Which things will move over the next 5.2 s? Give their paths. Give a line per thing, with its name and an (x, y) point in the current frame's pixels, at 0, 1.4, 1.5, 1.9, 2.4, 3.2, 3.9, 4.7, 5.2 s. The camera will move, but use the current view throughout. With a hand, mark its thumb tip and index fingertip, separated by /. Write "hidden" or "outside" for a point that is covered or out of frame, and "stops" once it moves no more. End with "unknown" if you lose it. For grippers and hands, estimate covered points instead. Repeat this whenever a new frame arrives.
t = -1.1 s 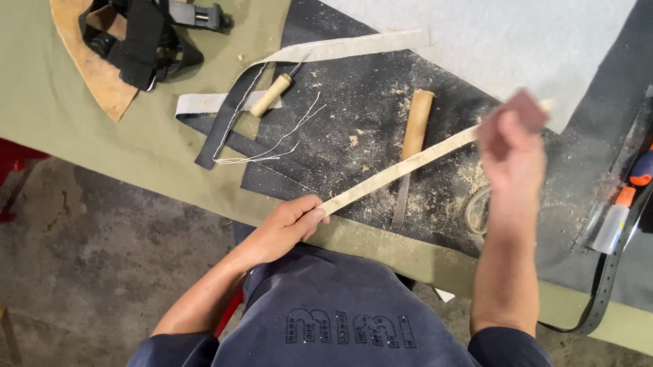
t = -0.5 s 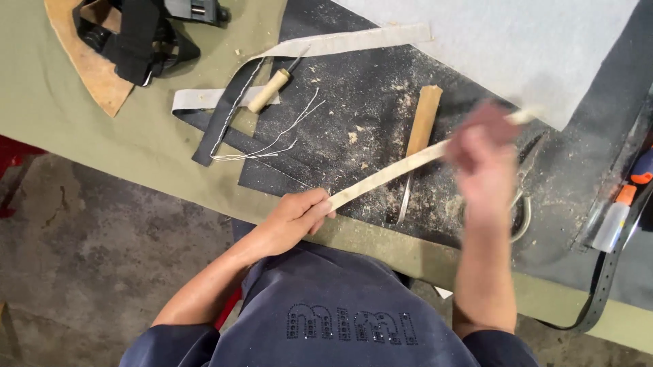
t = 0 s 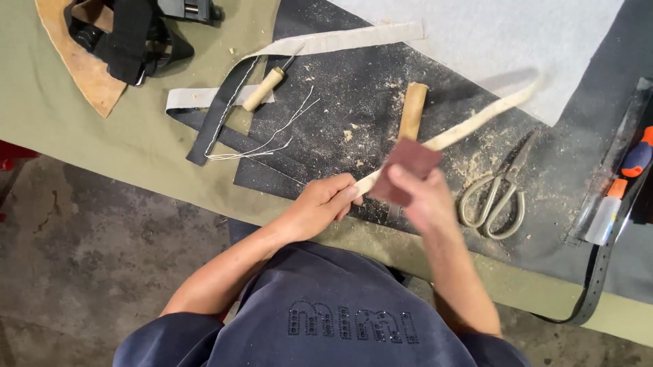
long cream leather strip: (441, 142) (431, 136) (439, 145) (410, 117) (419, 145) (470, 149) (438, 143) (423, 170) (408, 172)
reddish-brown sandpaper piece: (406, 171) (388, 185) (429, 153) (423, 166) (532, 112) (385, 196) (391, 184) (477, 140) (426, 161)
left hand: (353, 190)/(355, 206) (347, 202)/(348, 217) (336, 202)/(340, 218) (339, 192)/(344, 207) (316, 208)/(319, 224) (353, 208)/(357, 213) (351, 206)/(354, 217) (320, 229)/(320, 241) (327, 223)/(329, 232)
right hand: (390, 175)/(397, 158) (371, 180)/(380, 178) (413, 147)/(420, 141) (400, 191)/(402, 186) (539, 100)/(535, 94) (370, 195)/(376, 182) (378, 183)/(380, 174) (473, 131)/(475, 123) (410, 158)/(418, 150)

